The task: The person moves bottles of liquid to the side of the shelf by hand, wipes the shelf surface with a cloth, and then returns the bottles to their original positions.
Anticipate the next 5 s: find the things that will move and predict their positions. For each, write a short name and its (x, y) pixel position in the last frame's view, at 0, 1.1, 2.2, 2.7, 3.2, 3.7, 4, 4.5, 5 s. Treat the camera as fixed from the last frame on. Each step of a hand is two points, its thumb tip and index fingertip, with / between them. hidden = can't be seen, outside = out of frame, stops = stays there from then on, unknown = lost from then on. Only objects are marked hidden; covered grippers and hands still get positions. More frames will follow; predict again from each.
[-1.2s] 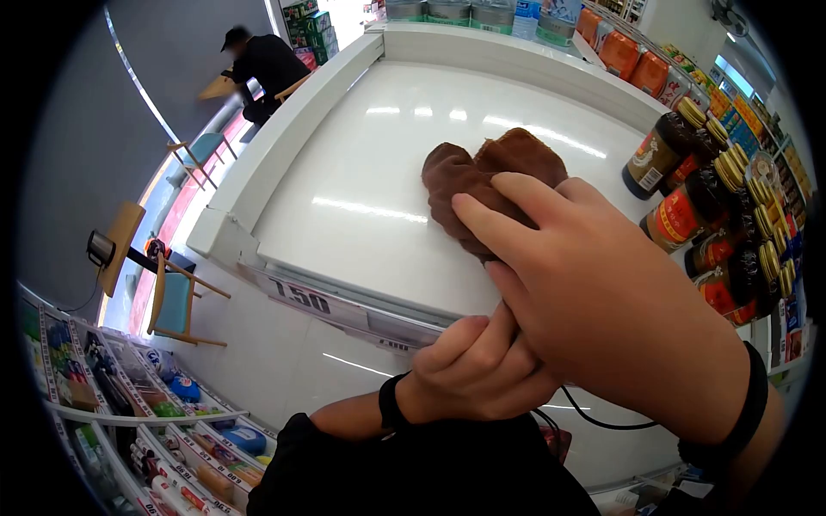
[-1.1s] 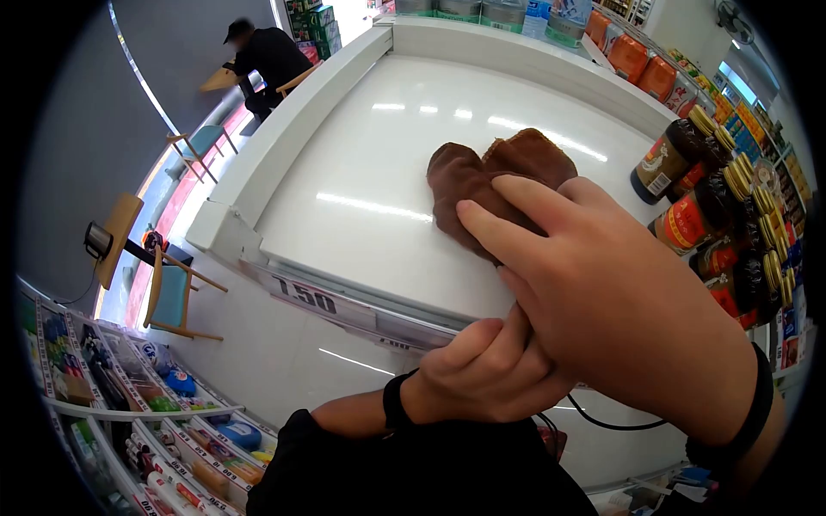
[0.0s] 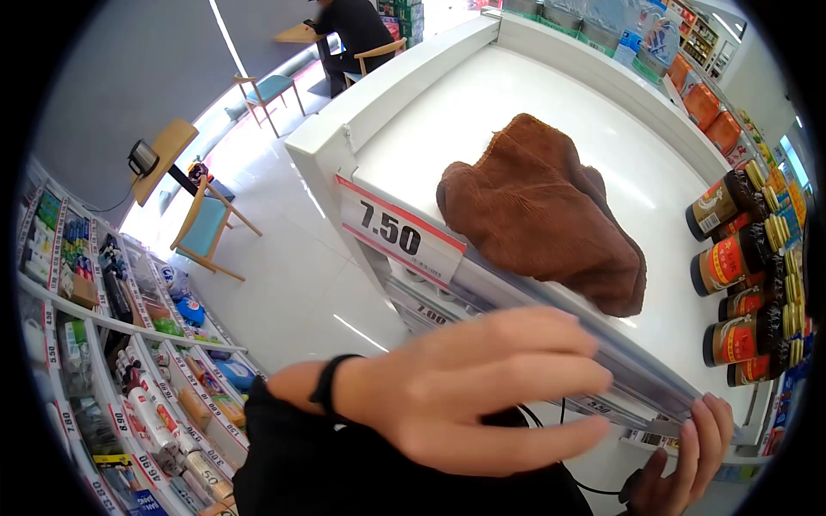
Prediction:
brown cloth: (539, 213) (470, 175) (519, 153) (513, 134) (531, 115) (541, 100) (543, 92) (559, 81) (548, 77)
left hand: (552, 423)/(576, 423) (365, 144)/(366, 140) (573, 156)/(457, 165) (583, 161)/(457, 118) (574, 144)/(491, 104) (569, 124)/(515, 86) (570, 117)/(514, 81) (590, 114)/(537, 73) (533, 87)/(542, 92)
right hand: (681, 444)/(694, 415) (683, 413)/(693, 396) (673, 434)/(679, 422) (666, 441)/(675, 425) (667, 440)/(675, 421) (668, 441)/(672, 424) (666, 446)/(672, 426) (671, 440)/(673, 424) (669, 438)/(669, 420)

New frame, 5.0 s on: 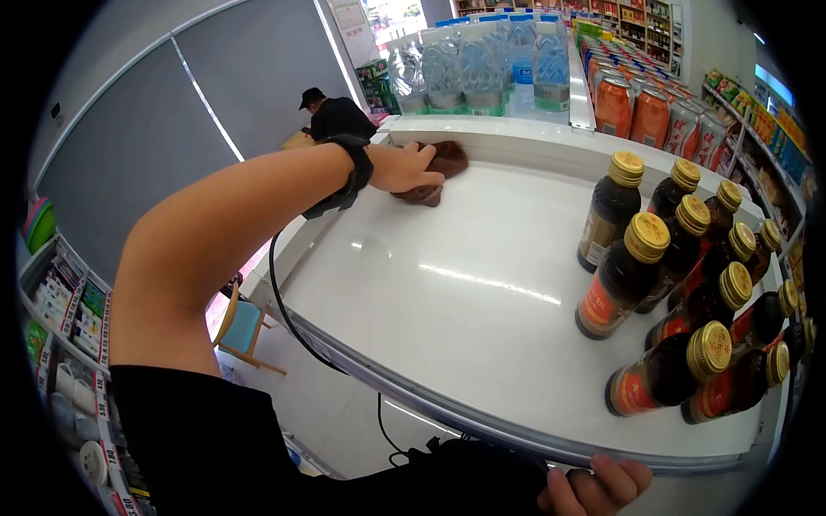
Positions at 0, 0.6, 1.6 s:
brown cloth: (434, 170) (511, 228) (422, 218)
left hand: (418, 188)/(433, 186) (506, 216)/(536, 215) (433, 224)/(442, 196)

